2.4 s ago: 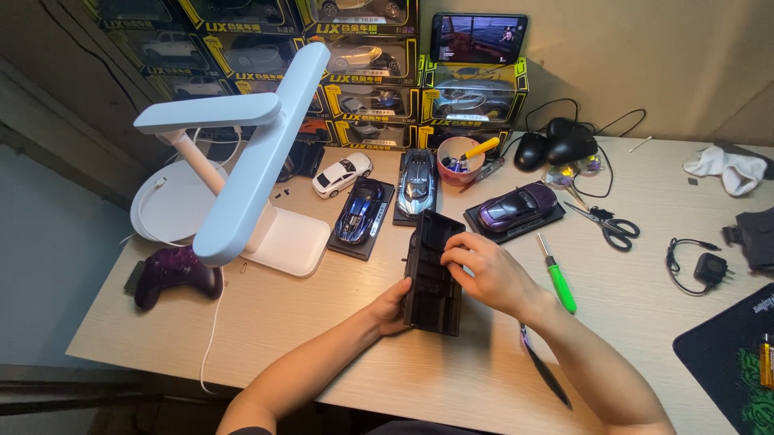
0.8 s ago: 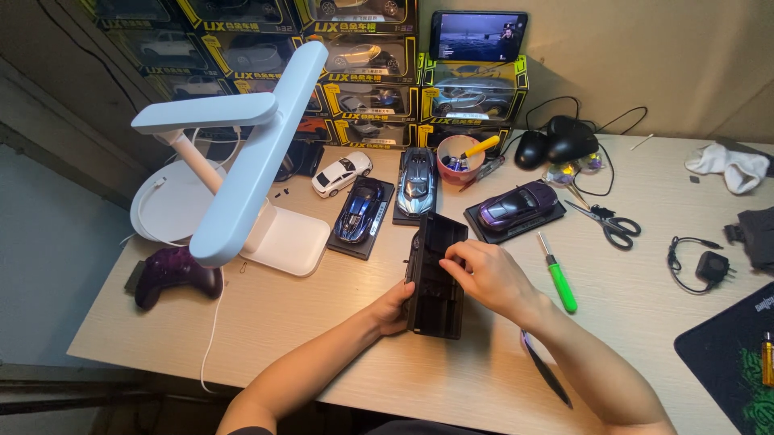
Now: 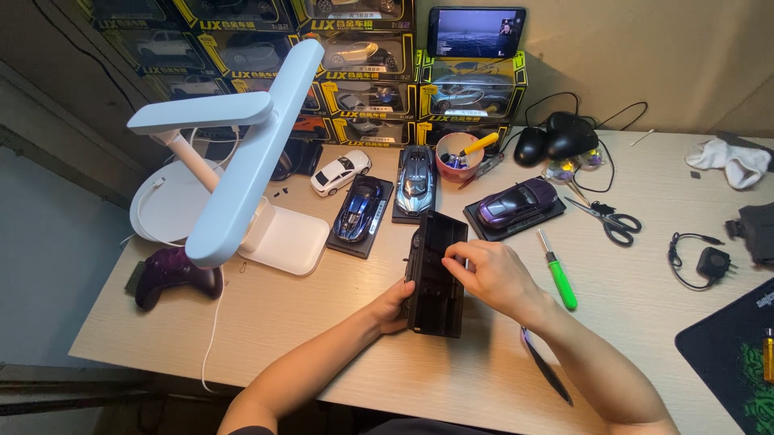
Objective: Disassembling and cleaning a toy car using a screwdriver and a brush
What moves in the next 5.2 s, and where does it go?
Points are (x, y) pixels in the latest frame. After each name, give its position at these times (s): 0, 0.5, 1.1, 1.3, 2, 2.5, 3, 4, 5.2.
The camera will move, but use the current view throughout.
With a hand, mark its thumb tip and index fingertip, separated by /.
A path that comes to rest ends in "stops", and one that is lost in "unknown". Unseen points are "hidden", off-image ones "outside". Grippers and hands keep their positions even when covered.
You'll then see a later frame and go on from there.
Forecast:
black rectangular display base: (440, 274) (435, 272) (405, 240) (400, 233) (428, 245) (410, 279) (421, 282) (414, 282) (414, 282)
black toy car: (414, 261) (409, 258) (378, 235) (372, 236) (402, 259) (344, 246) (398, 275) stops
purple and black toothbrush: (535, 353) (535, 353) (535, 353) (535, 353) (535, 353) (535, 353) (535, 353) (579, 315) (595, 306)
left hand: (417, 279)/(436, 271) (414, 277)/(432, 275) (381, 245)/(408, 247) (386, 245)/(388, 242) (421, 273)/(405, 252) (315, 240)/(365, 238) (378, 265)/(421, 280) (374, 270)/(422, 280) (375, 273)/(424, 281)
right hand: (447, 258)/(446, 258) (446, 256)/(441, 252) (474, 243)/(476, 244) (461, 262)/(464, 268) (431, 287)/(431, 248) (434, 306)/(430, 258) (440, 296)/(441, 276) (584, 336)/(588, 337) (614, 327)/(619, 318)

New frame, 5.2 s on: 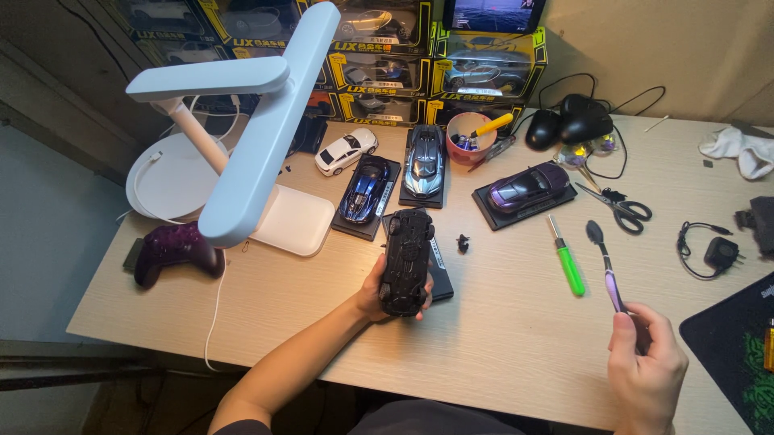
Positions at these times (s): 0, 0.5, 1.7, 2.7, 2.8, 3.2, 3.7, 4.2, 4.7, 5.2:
black toy car: (406, 262) (425, 218) (413, 244) (407, 241) (408, 240) (411, 246) (397, 234) (405, 242) (415, 252) (413, 249)
purple and black toothbrush: (616, 297) (546, 265) (461, 284) (481, 271) (470, 287) (497, 243) (540, 251) (525, 264) (525, 264) hidden
green-handled screwdriver: (565, 256) (565, 256) (565, 256) (565, 256) (565, 256) (565, 256) (565, 256) (562, 252) (610, 239) (491, 237)
left hand: (382, 257)/(431, 266) (405, 208)/(445, 220) (390, 225)/(443, 250) (383, 222)/(437, 247) (383, 221)/(437, 244) (389, 227)/(441, 253) (373, 219)/(427, 238) (381, 225)/(434, 246) (394, 237)/(441, 256) (391, 234)/(432, 255)
right hand: (623, 317)/(629, 307) (567, 283)/(577, 261) (477, 290)/(466, 286) (498, 280)/(483, 276) (490, 295)/(479, 292) (509, 260)/(503, 253) (551, 251)/(545, 247) (547, 263)/(556, 258) (617, 252)/(631, 263) (506, 244)/(508, 231)

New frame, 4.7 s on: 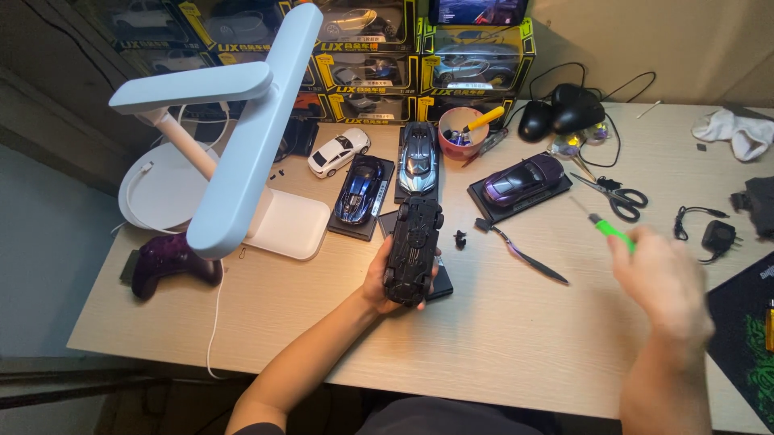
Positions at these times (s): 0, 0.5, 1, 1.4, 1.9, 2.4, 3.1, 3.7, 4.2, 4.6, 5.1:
green-handled screwdriver: (607, 228) (491, 237) (453, 233) (464, 237) (485, 244) (482, 253) (467, 253) (454, 247) (470, 248) stops
right hand: (615, 241)/(629, 251) (502, 238)/(504, 225) (460, 224)/(463, 218) (457, 239)/(458, 228) (471, 246)/(465, 212) (472, 254)/(474, 231) (459, 245)/(459, 235) (467, 241)/(466, 212) (478, 222)/(474, 200) (476, 236)/(481, 200) (473, 239)/(484, 210)

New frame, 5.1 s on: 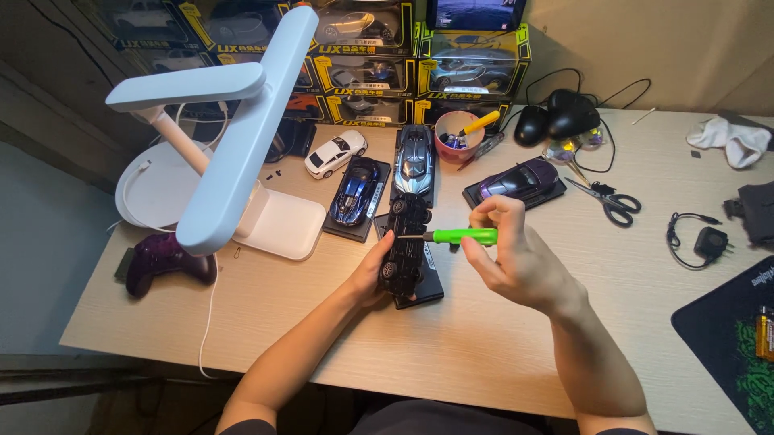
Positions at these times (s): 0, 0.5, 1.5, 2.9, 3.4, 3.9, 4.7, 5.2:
black toy car: (405, 247) (405, 247) (410, 253) (412, 261) (409, 248) stops
green-handled screwdriver: (449, 236) (451, 237) (471, 216) (431, 254) (462, 229) (446, 233) stops
right hand: (468, 241)/(479, 212) (470, 232)/(472, 203) (460, 233)/(455, 217) (433, 250)/(429, 245) (465, 233)/(468, 222) (451, 235)/(451, 230) (473, 217)/(467, 221) (473, 221)/(471, 203)

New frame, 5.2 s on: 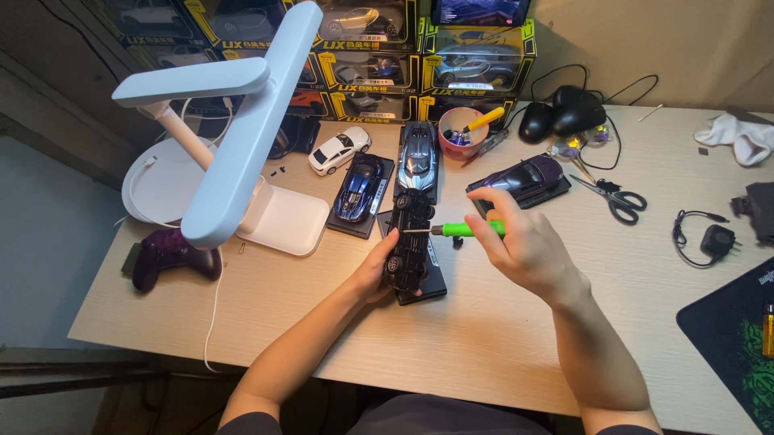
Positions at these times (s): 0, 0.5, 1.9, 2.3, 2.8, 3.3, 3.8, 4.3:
black toy car: (410, 243) (411, 244) (401, 237) (401, 237) (396, 232) stops
green-handled screwdriver: (456, 230) (480, 225) (538, 210) (498, 219) (460, 224) (457, 222) (459, 219) (464, 230)
left hand: (399, 229)/(426, 242) (397, 227)/(429, 247) (379, 227)/(421, 245) (381, 228)/(424, 237) (374, 225)/(419, 235) (374, 223)/(418, 234) (382, 233)/(417, 237) (383, 233)/(410, 240)
right hand: (476, 218)/(475, 200) (475, 198)/(474, 208) (536, 216)/(548, 221) (511, 209)/(507, 223) (470, 218)/(468, 220) (467, 216)/(467, 220) (469, 208)/(471, 222) (480, 229)/(481, 225)

